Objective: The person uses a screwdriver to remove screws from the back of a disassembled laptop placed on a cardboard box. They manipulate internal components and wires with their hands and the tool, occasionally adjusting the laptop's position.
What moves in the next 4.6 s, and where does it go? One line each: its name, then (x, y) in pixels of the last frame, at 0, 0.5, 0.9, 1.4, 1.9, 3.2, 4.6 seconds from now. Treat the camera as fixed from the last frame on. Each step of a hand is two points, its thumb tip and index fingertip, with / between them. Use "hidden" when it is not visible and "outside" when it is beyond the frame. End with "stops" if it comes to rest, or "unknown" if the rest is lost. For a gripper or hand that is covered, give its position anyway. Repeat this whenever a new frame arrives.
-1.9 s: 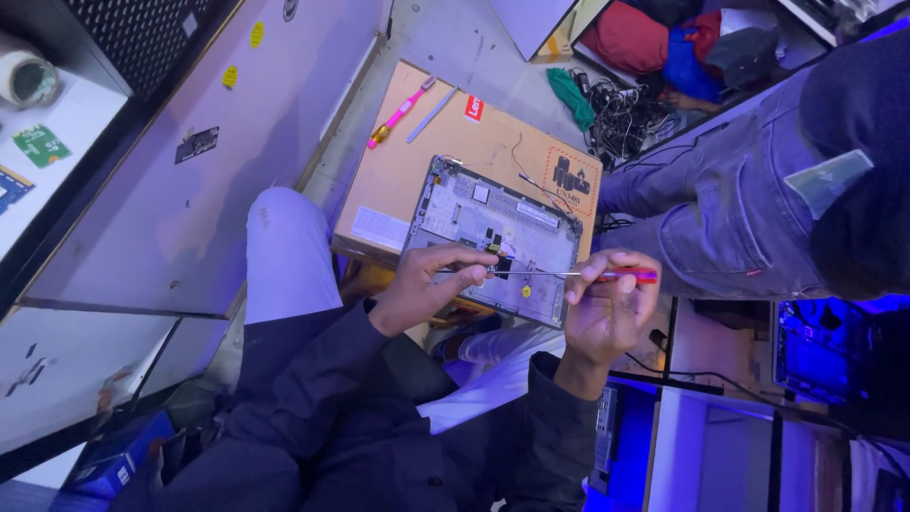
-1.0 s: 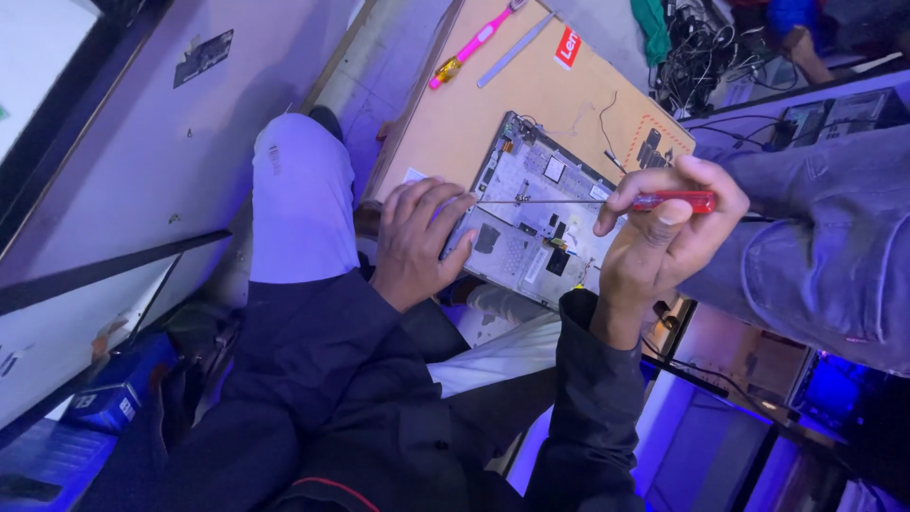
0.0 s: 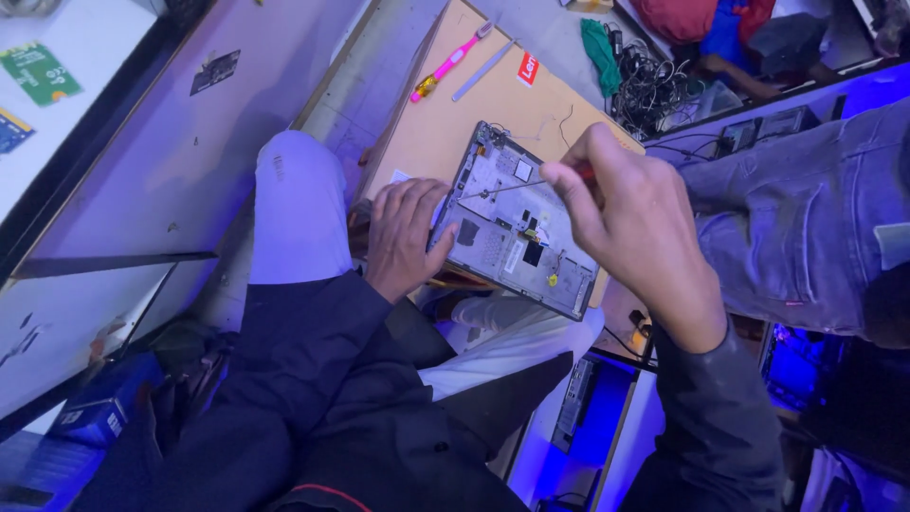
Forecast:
red-handled screwdriver: (540, 181) (527, 178) (542, 182) (534, 192) (560, 181) (612, 216) (669, 294)
left hand: (454, 221)/(448, 187) (499, 197)/(530, 161) (496, 189)/(544, 182) (534, 202)/(523, 171) (540, 205)/(525, 193) (482, 223)/(489, 189) (570, 289)/(585, 277)
right hand: (548, 171)/(581, 175) (540, 172)/(524, 126) (551, 152)/(540, 116) (551, 134)/(538, 108) (554, 160)/(583, 185) (668, 200)/(665, 164) (744, 320)/(742, 289)

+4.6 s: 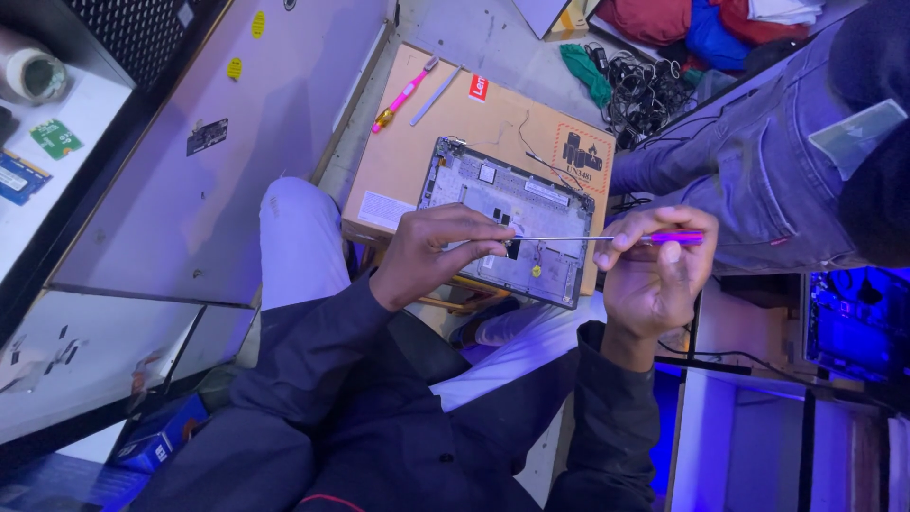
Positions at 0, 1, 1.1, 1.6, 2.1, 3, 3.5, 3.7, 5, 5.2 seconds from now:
red-handled screwdriver: (604, 238) (541, 155) (527, 137) (496, 104) (495, 105) (502, 97) (475, 94) (459, 97) (476, 111) (475, 109)
left hand: (503, 246)/(512, 233) (443, 220)/(425, 177) (442, 212)/(425, 168) (447, 199)/(428, 159) (447, 200)/(431, 157) (448, 201)/(429, 160) (447, 201)/(427, 159) (447, 198)/(427, 157) (481, 141)/(480, 133) (475, 131)/(485, 114)
right hand: (676, 246)/(670, 218) (596, 144)/(600, 134) (577, 123)/(579, 113) (532, 77)/(544, 82) (530, 77)/(541, 81) (521, 78)/(555, 88) (480, 78)/(502, 73) (491, 87)/(477, 87) (456, 76)/(475, 64) (464, 74)/(482, 72)

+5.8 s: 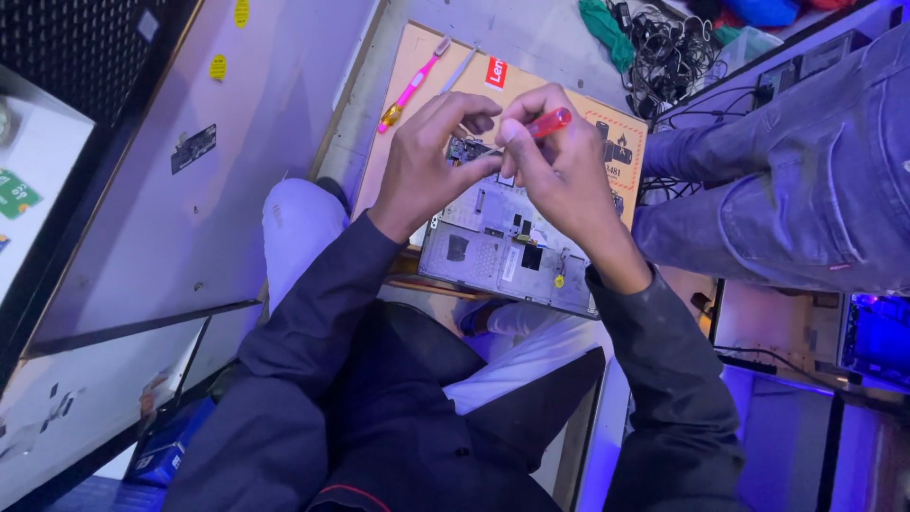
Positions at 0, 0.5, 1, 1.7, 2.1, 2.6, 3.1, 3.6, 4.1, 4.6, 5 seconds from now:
red-handled screwdriver: (523, 137) (574, 184) (586, 185) (545, 158) (541, 150) (515, 120) (525, 136) (542, 128) (590, 187) (611, 226) (608, 228)
left hand: (503, 154)/(498, 117) (457, 208)/(463, 196) (442, 199)/(445, 187) (445, 191)/(444, 171) (445, 192)/(444, 172) (444, 177)/(446, 156) (510, 157)/(499, 149) (445, 140)/(451, 135) (445, 193)/(447, 184) (511, 234)/(520, 227) (508, 241)/(514, 225)
right hand: (506, 121)/(507, 129) (608, 159)/(594, 162) (635, 165)/(617, 167) (579, 132)/(564, 143) (568, 119)/(554, 133) (516, 101)/(525, 96) (500, 98)/(510, 99) (564, 91)/(554, 112) (679, 169)/(656, 160) (661, 220)/(644, 208) (660, 221)/(643, 211)

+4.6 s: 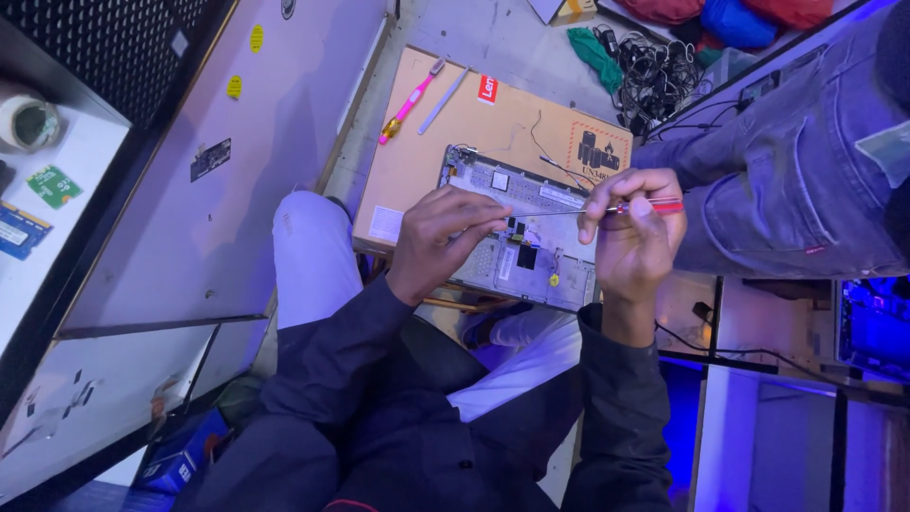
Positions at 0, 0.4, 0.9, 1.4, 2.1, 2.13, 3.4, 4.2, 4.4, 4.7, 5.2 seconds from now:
red-handled screwdriver: (594, 210) (592, 214) (541, 195) (506, 187) (493, 188) (492, 187) (482, 183) (437, 207) (450, 201) (469, 190) (485, 190)
left hand: (503, 222)/(510, 214) (501, 229)/(505, 212) (445, 246)/(426, 205) (441, 242)/(432, 217) (439, 243)/(432, 223) (439, 243)/(432, 223) (437, 244)/(433, 225) (443, 246)/(423, 196) (441, 218)/(460, 197) (463, 204)/(475, 195) (470, 211)/(473, 205)
right hand: (639, 202)/(624, 193) (639, 203)/(623, 195) (581, 183)/(605, 147) (542, 163)/(551, 132) (526, 165)/(534, 138) (524, 165)/(532, 137) (496, 152)/(505, 153) (431, 180)/(440, 181) (455, 187)/(421, 179) (458, 168)/(466, 182) (463, 156)/(482, 157)

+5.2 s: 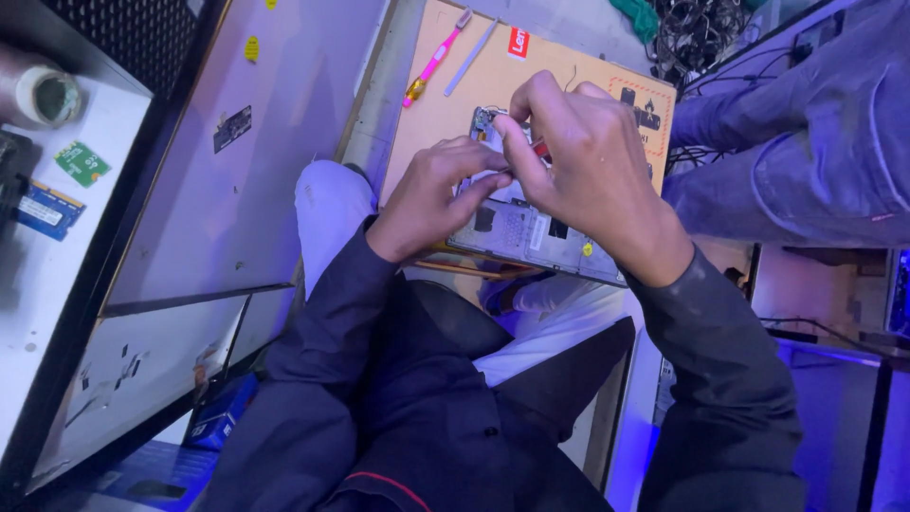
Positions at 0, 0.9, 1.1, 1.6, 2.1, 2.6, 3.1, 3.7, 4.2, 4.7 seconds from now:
red-handled screwdriver: (526, 156) (503, 162) (517, 162) (535, 160) (599, 172) (653, 221) (670, 253) (677, 321) (716, 302) (785, 197)
left hand: (508, 180)/(511, 173) (493, 169)/(464, 179) (511, 175)/(501, 172) (513, 189)/(477, 165) (474, 207)/(481, 195) (555, 223)/(564, 210) (573, 238)/(584, 223) (553, 271)/(558, 260) (581, 277)/(588, 272) (634, 304)/(652, 254)
right hand: (504, 120)/(526, 120) (491, 154)/(518, 146) (510, 145)/(513, 147) (534, 149)/(520, 159) (635, 156)/(606, 157) (697, 217)/(658, 212) (718, 256)/(679, 247) (763, 352)/(747, 321) (810, 333)/(811, 307) (846, 205)/(858, 185)

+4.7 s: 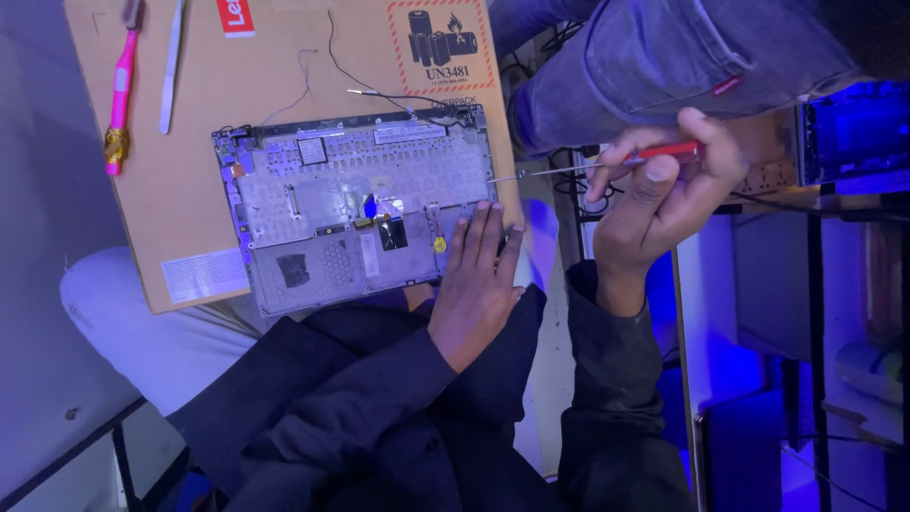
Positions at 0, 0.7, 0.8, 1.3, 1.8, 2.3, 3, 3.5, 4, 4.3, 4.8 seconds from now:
red-handled screwdriver: (597, 166) (592, 155) (588, 155) (588, 129) (582, 145) (555, 158) (540, 155) (530, 129) (549, 99) (473, 49) (466, 28)
left hand: (523, 285)/(519, 227) (517, 272)/(513, 224) (519, 272)/(512, 223) (520, 273)/(514, 222) (522, 272)/(515, 226) (531, 180)/(557, 158) (544, 144)/(530, 129) (521, 135)/(513, 120) (546, 150)/(519, 146) (499, 111)/(463, 121) (429, 132)/(399, 141)
right hand: (669, 164)/(682, 121) (667, 145)/(678, 103) (664, 144)/(669, 106) (595, 86)/(652, 106) (613, 138)/(616, 139) (587, 179)/(564, 147) (588, 108)/(617, 97) (555, 103)/(586, 108) (562, 108)/(595, 109) (510, 78)/(514, 86) (477, 84)/(491, 86)

